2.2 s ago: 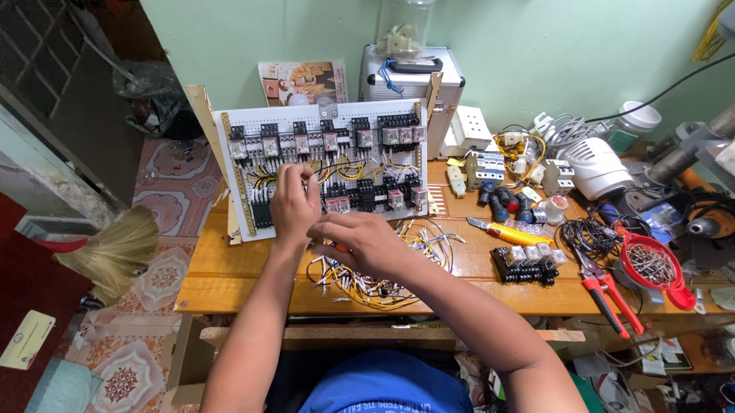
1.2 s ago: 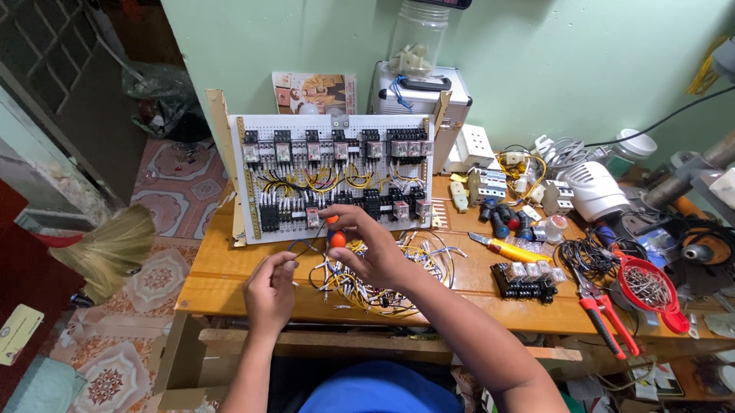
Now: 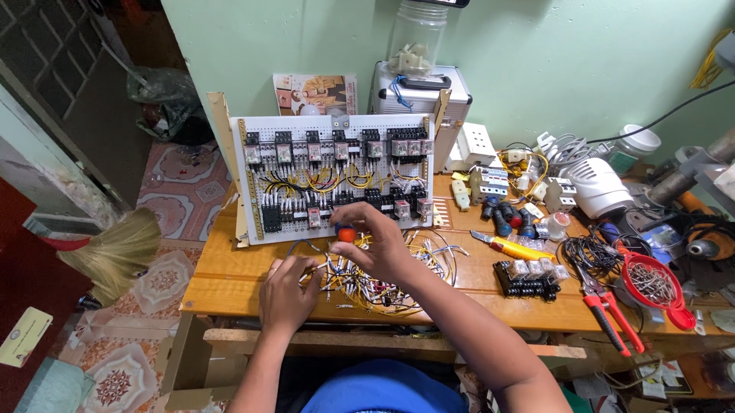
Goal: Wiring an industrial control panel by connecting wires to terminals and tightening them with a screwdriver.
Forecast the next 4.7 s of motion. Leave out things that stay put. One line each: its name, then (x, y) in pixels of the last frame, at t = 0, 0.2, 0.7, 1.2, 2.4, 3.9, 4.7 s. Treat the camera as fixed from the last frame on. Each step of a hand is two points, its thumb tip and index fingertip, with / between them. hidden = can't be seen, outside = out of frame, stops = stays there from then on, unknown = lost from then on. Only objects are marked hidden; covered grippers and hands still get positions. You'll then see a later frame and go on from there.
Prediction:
blue and orange screwdriver: (342, 228) (339, 227) (338, 230) (339, 237) (335, 237) (334, 247) (339, 240)
left hand: (323, 272)/(316, 266) (324, 273)/(317, 267) (325, 272)/(316, 268) (324, 274)/(316, 268) (324, 276)/(317, 270) (327, 193)/(322, 191) (323, 198)/(319, 194)
right hand: (329, 243)/(338, 220) (345, 232)/(332, 223) (337, 240)/(328, 228) (339, 245)/(329, 232) (335, 258)/(331, 245) (338, 268)/(339, 253) (331, 251)/(324, 243)

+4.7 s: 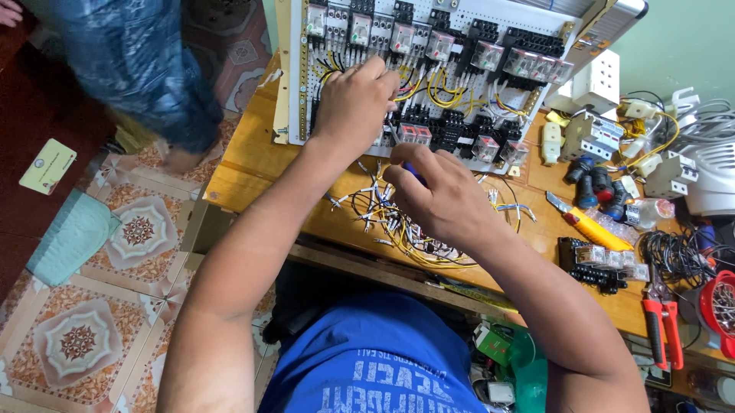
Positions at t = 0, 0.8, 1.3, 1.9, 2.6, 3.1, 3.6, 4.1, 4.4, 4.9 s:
blue and orange screwdriver: (411, 171) (402, 170) (410, 167) (411, 171) (411, 170) (411, 172) (407, 169) (399, 184) (403, 174) (403, 173)
right hand: (396, 181)/(391, 170) (391, 182)/(377, 176) (394, 180)/(379, 169) (395, 185)/(390, 177) (402, 182)/(388, 175) (396, 186)/(386, 179) (386, 189)/(378, 180) (383, 209)/(380, 178) (391, 210)/(384, 176) (397, 203)/(390, 177)

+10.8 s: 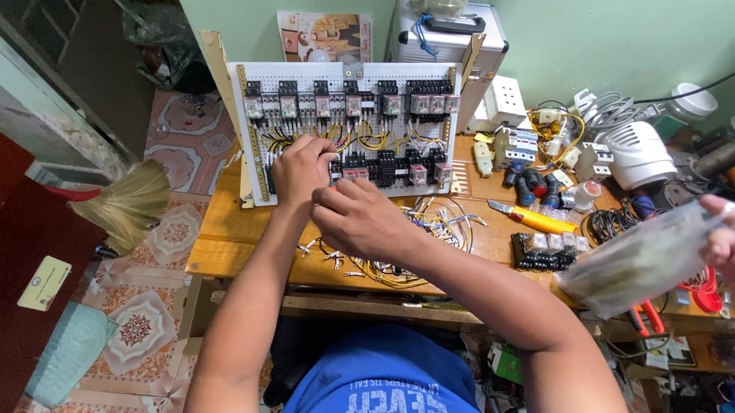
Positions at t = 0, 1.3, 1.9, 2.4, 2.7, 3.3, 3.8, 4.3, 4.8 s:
left hand: (334, 153)/(333, 151) (330, 230)/(328, 228) (336, 233)/(332, 232) (335, 233)/(330, 229) (338, 235)/(328, 228) (329, 227)/(324, 222) (311, 155)/(309, 151) (321, 156)/(319, 151) (317, 155)/(323, 154)
right hand: (320, 223)/(315, 212) (322, 228)/(312, 207) (319, 233)/(318, 189) (322, 232)/(319, 202) (329, 225)/(319, 203) (332, 237)/(325, 215) (340, 240)/(331, 220) (342, 232)/(332, 214) (320, 216)/(316, 212)

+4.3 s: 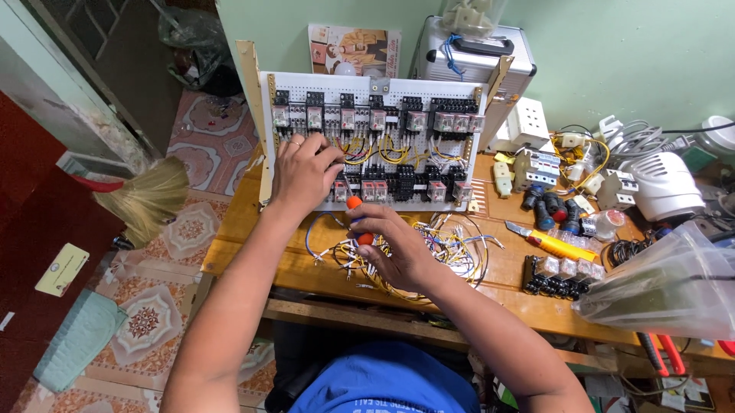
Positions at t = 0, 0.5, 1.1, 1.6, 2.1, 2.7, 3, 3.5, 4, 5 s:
blue and orange screwdriver: (358, 218) (348, 206) (337, 204) (339, 204) (339, 194) (334, 197) (334, 198) (333, 207) (336, 207) (352, 212)
left hand: (341, 166)/(339, 161) (337, 165)/(343, 165) (342, 162)/(341, 168) (339, 155)/(337, 164) (341, 154)/(335, 160) (344, 155)/(335, 158) (346, 156)/(337, 156) (336, 165)/(336, 161) (276, 170)/(249, 156) (271, 176)/(263, 166)
right hand: (358, 244)/(350, 226) (337, 228)/(334, 222) (332, 223)/(315, 212) (340, 217)/(321, 215) (327, 212)/(311, 203) (326, 215)/(308, 206) (323, 216)/(306, 204) (310, 231)/(317, 210) (318, 236)/(324, 201) (351, 234)/(338, 204)

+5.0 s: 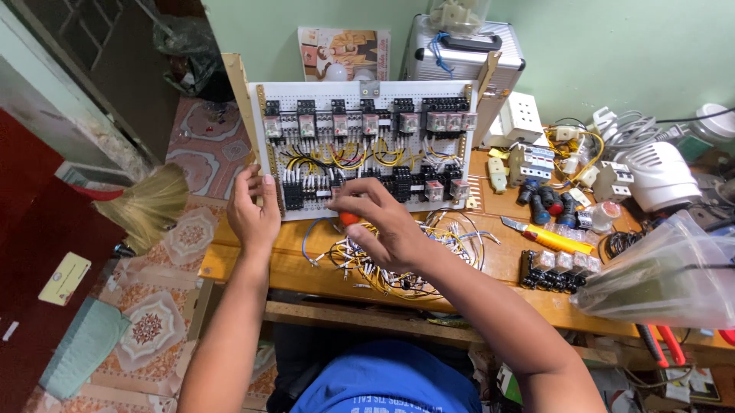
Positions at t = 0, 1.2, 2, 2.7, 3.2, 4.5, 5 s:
blue and orange screwdriver: (346, 210) (359, 217) (353, 231) (347, 223) (340, 216) (342, 227) (347, 226)
left hand: (266, 178)/(258, 168) (262, 179)/(257, 175) (329, 171)/(325, 170) (334, 175)/(328, 174) (336, 173)/(329, 172) (323, 165)/(316, 167) (323, 164)/(317, 167)
right hand: (345, 232)/(332, 203) (361, 244)/(361, 213) (350, 267)/(350, 239) (343, 251)/(337, 233) (319, 240)/(318, 228) (328, 254)/(333, 220) (333, 253)/(336, 216)

